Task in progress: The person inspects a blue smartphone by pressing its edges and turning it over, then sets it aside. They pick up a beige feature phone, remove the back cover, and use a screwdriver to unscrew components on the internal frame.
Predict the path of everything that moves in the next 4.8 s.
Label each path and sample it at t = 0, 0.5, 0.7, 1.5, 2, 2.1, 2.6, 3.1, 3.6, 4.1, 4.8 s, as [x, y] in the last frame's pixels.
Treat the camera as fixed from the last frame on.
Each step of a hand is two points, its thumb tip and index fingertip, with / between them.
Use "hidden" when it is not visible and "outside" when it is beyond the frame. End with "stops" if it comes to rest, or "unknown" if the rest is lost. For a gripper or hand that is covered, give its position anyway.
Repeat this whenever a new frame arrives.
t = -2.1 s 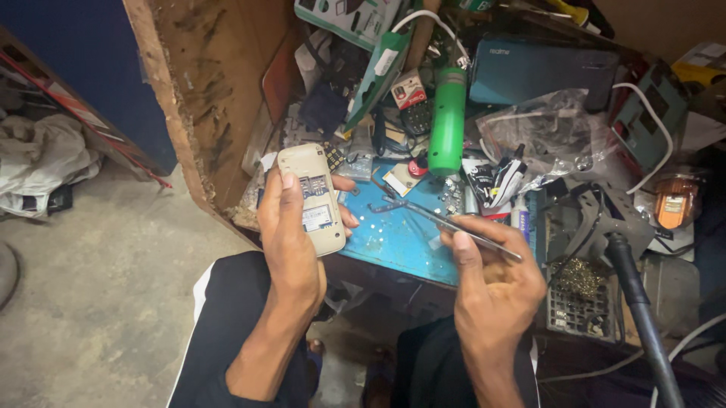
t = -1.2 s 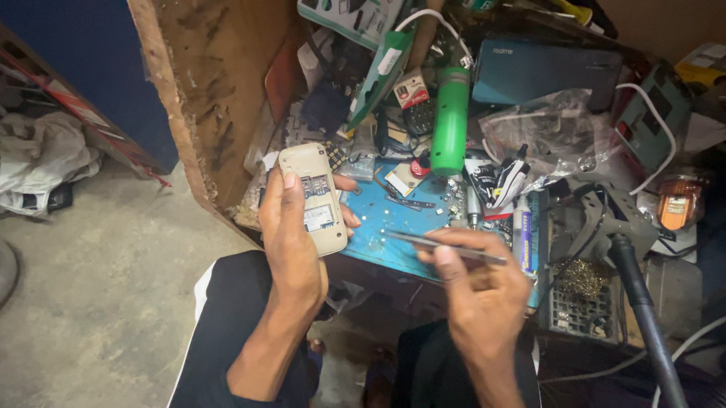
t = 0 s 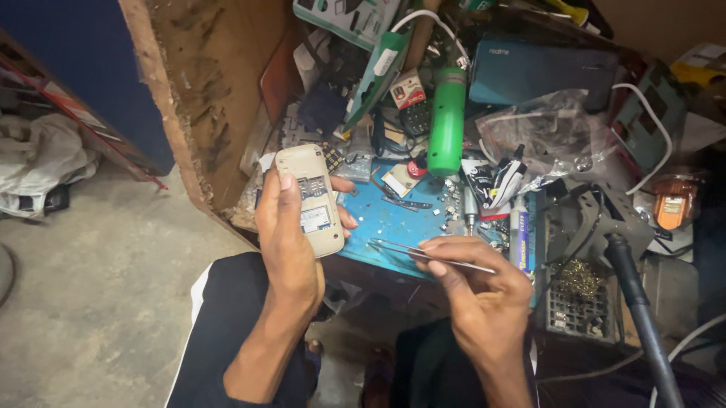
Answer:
beige feature phone: [311, 201] [309, 201] [308, 199] [310, 200] [309, 200] [309, 199] [311, 201] [312, 201] [316, 205] [281, 199] [308, 257]
metal tweezers: [436, 257] [478, 259] [475, 244] [475, 270] [501, 250] [490, 258] [501, 269] [500, 268] [548, 258] [438, 238] [328, 161]
left hand: [282, 174]/[316, 161] [279, 173]/[313, 161] [280, 173]/[314, 161] [283, 174]/[318, 164] [282, 173]/[315, 162] [283, 172]/[315, 162] [284, 174]/[320, 162] [286, 173]/[321, 164] [292, 175]/[324, 165] [242, 184]/[275, 159] [276, 245]/[300, 225]
right hand: [433, 259]/[432, 251] [458, 254]/[454, 246] [468, 251]/[465, 241] [454, 263]/[451, 255] [493, 248]/[491, 239] [473, 254]/[469, 245] [493, 269]/[490, 260] [493, 266]/[489, 258] [529, 250]/[538, 239] [441, 246]/[433, 228] [332, 191]/[326, 159]

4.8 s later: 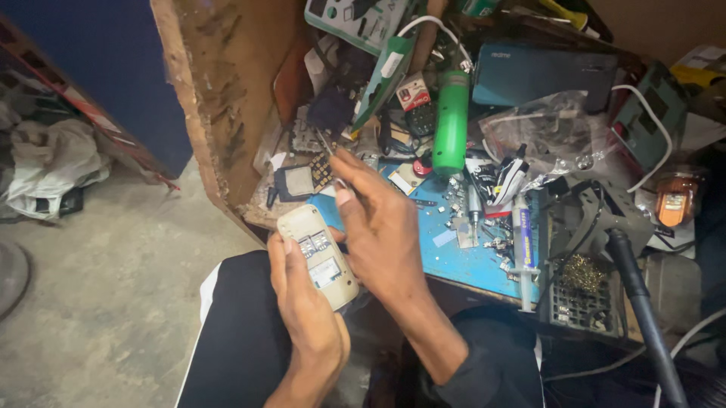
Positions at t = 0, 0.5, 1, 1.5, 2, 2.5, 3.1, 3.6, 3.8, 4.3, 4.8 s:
beige feature phone: [318, 257] [339, 288] [338, 282] [333, 280] [336, 271] [402, 225] [409, 211] [410, 212] [410, 213] [417, 216] [417, 216]
metal tweezers: [336, 165] [299, 185] [305, 180] [314, 173] stops
left hand: [287, 246]/[309, 226] [314, 269]/[330, 243] [311, 267]/[334, 247] [307, 265]/[331, 245] [302, 253]/[330, 231] [326, 215]/[318, 190] [275, 212]/[267, 193] [280, 214]/[274, 189] [297, 222]/[289, 197] [287, 211]/[280, 201] [385, 249]/[379, 226]
right hand: [341, 193]/[335, 162] [321, 220]/[305, 190] [341, 215]/[322, 201] [325, 216]/[330, 199] [357, 231]/[360, 201] [391, 246]/[418, 185] [414, 244]/[427, 207] [420, 252]/[424, 225] [421, 251]/[424, 226] [422, 253]/[422, 230] [428, 248]/[421, 224]

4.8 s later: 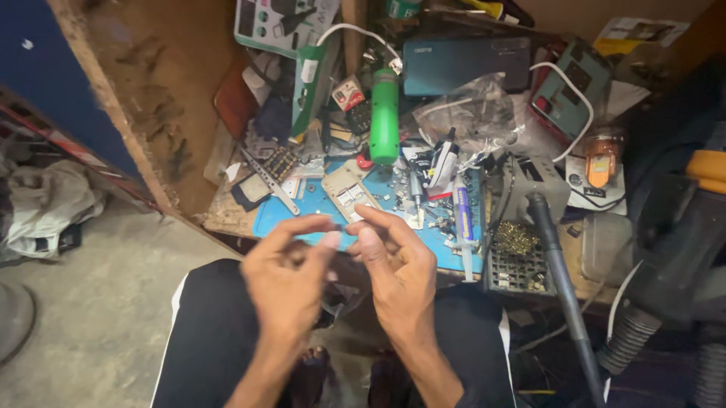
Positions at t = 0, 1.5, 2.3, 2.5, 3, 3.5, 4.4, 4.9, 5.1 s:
black and white glue tube: [442, 163] [347, 197] [317, 229] [321, 231] [319, 231] [318, 230] [312, 226] stops
left hand: [332, 241]/[325, 221] [350, 214]/[330, 167] [327, 248]/[343, 222] [327, 250]/[345, 222] [327, 251]/[347, 223] [324, 253]/[346, 226] [324, 253]/[349, 234] [316, 250]/[341, 227] [325, 250]/[344, 231]
right hand: [365, 234]/[361, 213] [451, 226]/[450, 215] [405, 237]/[407, 226] [404, 237]/[406, 227] [399, 239]/[400, 231] [392, 244]/[393, 235] [379, 248]/[385, 244] [374, 250]/[378, 237] [374, 251]/[379, 241]

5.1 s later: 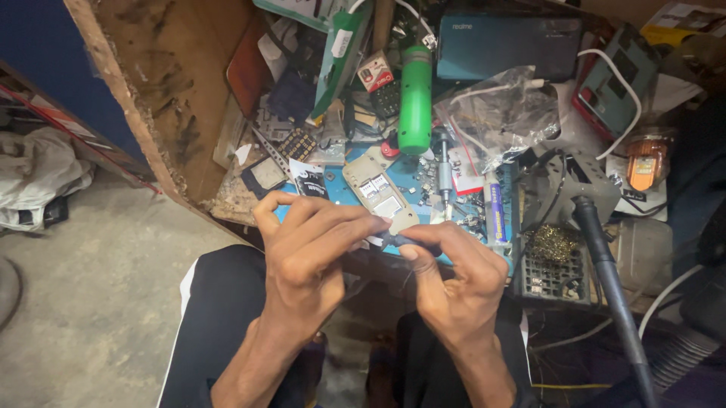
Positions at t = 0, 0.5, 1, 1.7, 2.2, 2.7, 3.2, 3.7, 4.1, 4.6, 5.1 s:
beige feature phone: [379, 192] [379, 192] [379, 192] [379, 192] [379, 192] [379, 192] [379, 192] [379, 192] [379, 192] [383, 193] [336, 215]
black and white glue tube: [332, 211] [329, 210] [331, 212] [331, 206] [296, 187] [279, 48] [305, 58] [301, 72] stops
left hand: [354, 239]/[378, 220] [355, 237]/[378, 218] [360, 251]/[384, 233] [322, 198]/[289, 173] [302, 179]/[258, 145] [251, 66]/[267, 3] [275, 55]/[286, 3] [353, 182]/[355, 188] [333, 185]/[330, 171] [315, 176]/[322, 161] [306, 183]/[316, 158]
right hand: [405, 241]/[411, 231] [408, 237]/[402, 228] [401, 243]/[411, 253] [358, 258]/[368, 220] [375, 244]/[381, 217] [380, 243]/[381, 218] [383, 242]/[383, 221] [428, 225]/[423, 215] [397, 236]/[409, 205] [376, 226]/[405, 187] [351, 249]/[376, 218]

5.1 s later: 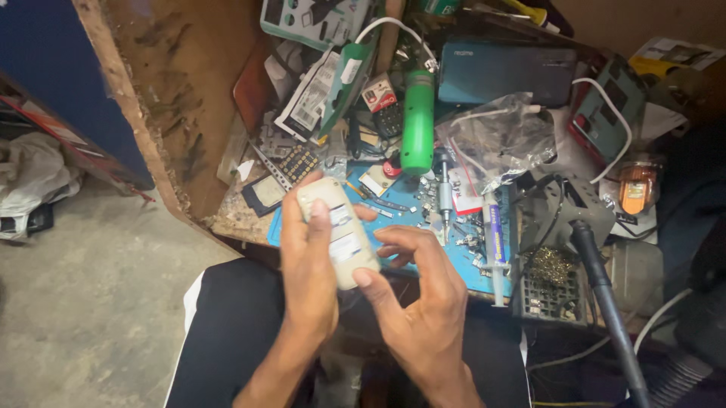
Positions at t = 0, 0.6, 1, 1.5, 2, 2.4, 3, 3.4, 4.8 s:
beige feature phone: [339, 232] [319, 226] [338, 229] [369, 225] [384, 224] [389, 216] [390, 226] [387, 236] [382, 266]
silver precision screwdriver: [445, 194] [449, 193] [445, 186] [469, 205] [460, 219] [461, 224] [433, 246] [431, 245] [469, 240]
left hand: [314, 202]/[322, 176] [272, 192]/[301, 153] [309, 196]/[323, 154] [374, 210]/[369, 176] [389, 216]/[388, 214] [405, 241]/[394, 240] [372, 222]/[370, 218] [378, 243]/[358, 197] [406, 247]/[405, 232]
right hand: [358, 269]/[383, 239] [457, 227]/[466, 206] [441, 198]/[454, 177] [483, 220]/[470, 195] [459, 231]/[458, 200] [454, 234]/[460, 204] [416, 248]/[422, 235] [413, 251]/[420, 236] [459, 244]/[465, 226]

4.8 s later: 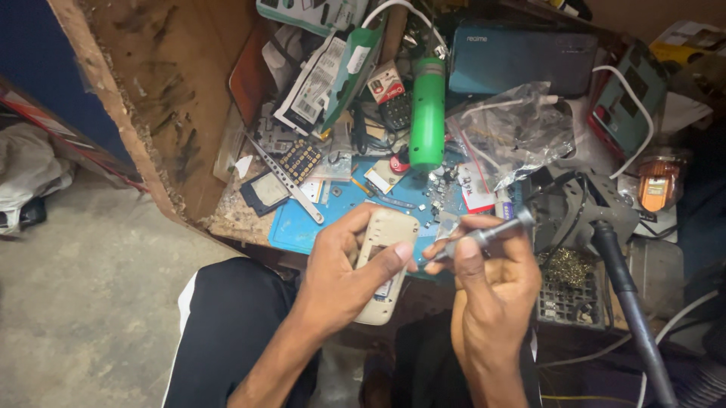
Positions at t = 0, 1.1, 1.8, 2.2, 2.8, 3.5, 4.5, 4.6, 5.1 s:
beige feature phone: [381, 267] [387, 242] [385, 240] [385, 241] [379, 240] [389, 243] stops
silver precision screwdriver: [474, 239] [484, 226] [468, 221] [464, 221] [451, 200] [460, 204] stops
left hand: [407, 248]/[406, 230] [407, 237]/[391, 197] [408, 237]/[391, 197] [406, 240]/[392, 197] [403, 240]/[388, 199] [413, 254]/[396, 206] stops
right hand: [463, 244]/[469, 224] [459, 227]/[481, 206] [445, 225]/[462, 204] [442, 224]/[455, 201] [426, 206]/[431, 179] [432, 210]/[434, 191] [430, 205]/[442, 176] [432, 207]/[435, 178] [420, 210]/[435, 183]

